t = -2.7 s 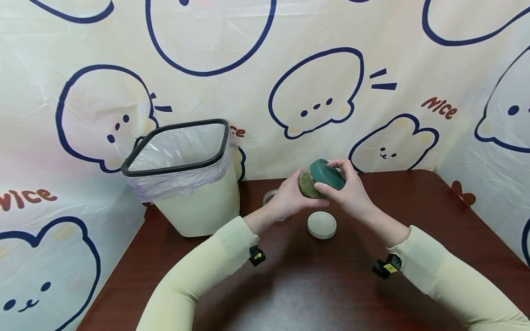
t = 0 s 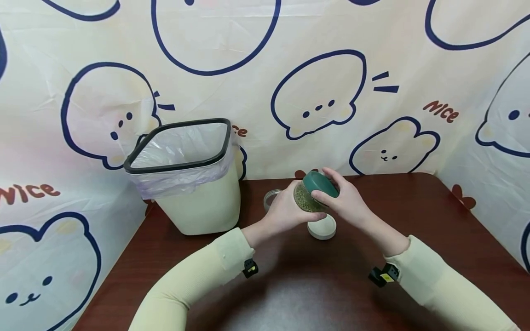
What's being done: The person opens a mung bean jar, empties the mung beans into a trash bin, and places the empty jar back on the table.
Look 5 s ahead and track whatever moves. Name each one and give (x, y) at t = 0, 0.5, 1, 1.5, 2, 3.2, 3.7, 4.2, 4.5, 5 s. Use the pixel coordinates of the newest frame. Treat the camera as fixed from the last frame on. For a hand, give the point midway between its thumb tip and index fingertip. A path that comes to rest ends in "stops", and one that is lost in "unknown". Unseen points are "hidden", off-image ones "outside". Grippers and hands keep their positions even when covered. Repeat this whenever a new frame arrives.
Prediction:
right hand: (313, 179) (309, 185) (309, 185) (308, 183) (309, 188) (306, 188) (308, 188) (309, 182) (308, 186) (307, 189)

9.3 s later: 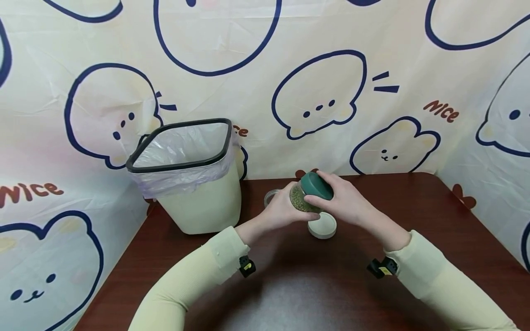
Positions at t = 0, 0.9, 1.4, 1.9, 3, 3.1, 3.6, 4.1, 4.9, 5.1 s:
clear glass jar of mung beans: (305, 197) (303, 202) (301, 201) (300, 200) (295, 200) (294, 200) (291, 199) (290, 199) (277, 196) (275, 196)
dark green jar lid: (316, 188) (316, 197) (317, 195) (333, 190) (358, 214) (359, 217) (360, 221) stops
left hand: (309, 200) (308, 207) (304, 206) (299, 204) (293, 203) (293, 203) (290, 203) (288, 202) (275, 201) (273, 201)
right hand: (305, 183) (304, 196) (305, 195) (322, 189) (348, 215) (349, 217) (349, 222) (349, 222) (334, 200) (328, 195)

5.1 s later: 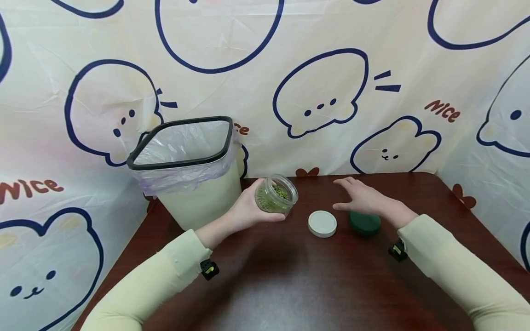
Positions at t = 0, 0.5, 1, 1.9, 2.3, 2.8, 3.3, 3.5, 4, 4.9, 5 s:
clear glass jar of mung beans: (276, 195) (265, 191) (248, 183) (204, 163) (185, 151) (170, 137) (154, 132) (151, 131) (145, 125) (151, 98) (151, 96)
left hand: (275, 200) (264, 197) (249, 189) (206, 167) (191, 156) (176, 143) (160, 137) (156, 137) (151, 130) (155, 104) (154, 103)
right hand: (328, 194) (310, 183) (283, 171) (240, 158) (224, 159) (205, 164) (203, 166) (203, 166) (205, 163) stops

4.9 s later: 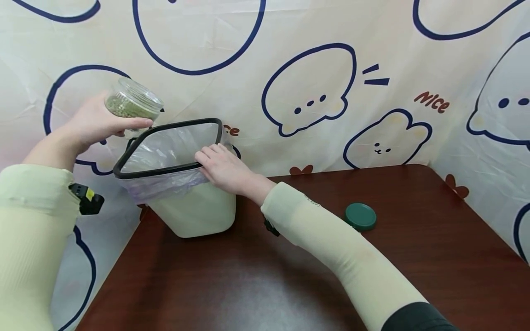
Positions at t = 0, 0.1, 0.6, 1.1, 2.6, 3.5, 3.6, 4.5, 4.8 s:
clear glass jar of mung beans: (133, 102) (133, 100) (133, 103) (140, 116) (133, 115) stops
left hand: (137, 109) (137, 108) (134, 112) (139, 124) (127, 119) stops

